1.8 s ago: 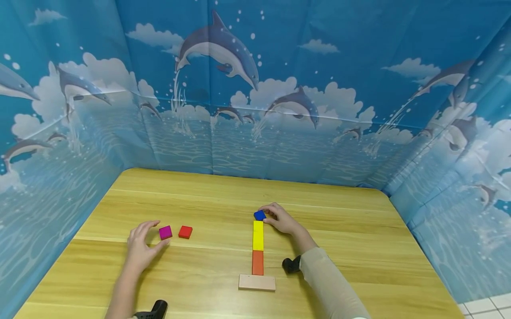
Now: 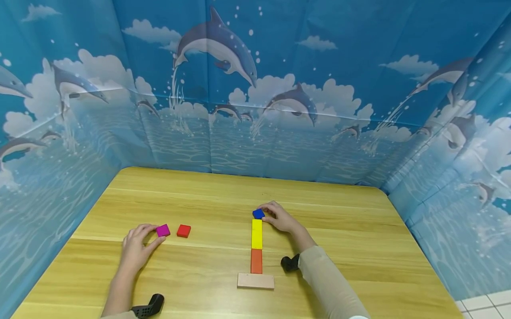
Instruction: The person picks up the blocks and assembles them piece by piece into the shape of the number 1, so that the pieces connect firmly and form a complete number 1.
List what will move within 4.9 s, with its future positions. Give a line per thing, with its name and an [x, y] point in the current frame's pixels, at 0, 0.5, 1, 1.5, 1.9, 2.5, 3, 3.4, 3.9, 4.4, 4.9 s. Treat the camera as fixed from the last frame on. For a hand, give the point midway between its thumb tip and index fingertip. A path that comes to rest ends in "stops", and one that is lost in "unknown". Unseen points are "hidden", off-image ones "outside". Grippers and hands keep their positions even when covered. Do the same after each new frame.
magenta square block: [163, 230] [163, 227] [175, 222] [191, 216] [206, 212] [225, 210] [237, 211] [244, 212] [247, 214] stops
left hand: [169, 233] [169, 230] [182, 224] [198, 219] [213, 215] [233, 212] [244, 212] [251, 213] [254, 215] stops

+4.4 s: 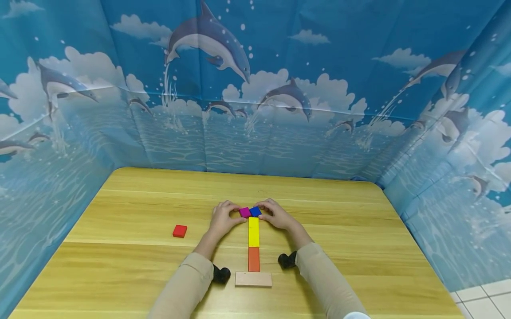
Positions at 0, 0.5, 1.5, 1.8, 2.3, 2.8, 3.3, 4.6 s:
left hand: [253, 214] [253, 215] [253, 216] [253, 216] [251, 214] [231, 212] [203, 221] [185, 229]

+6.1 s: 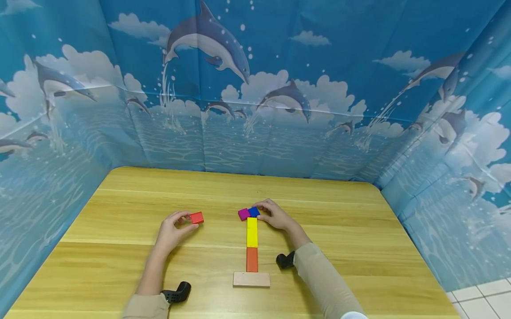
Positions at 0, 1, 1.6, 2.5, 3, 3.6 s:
red square block: [196, 218] [226, 217] [235, 220] stops
left hand: [203, 220] [232, 220] [242, 221] stops

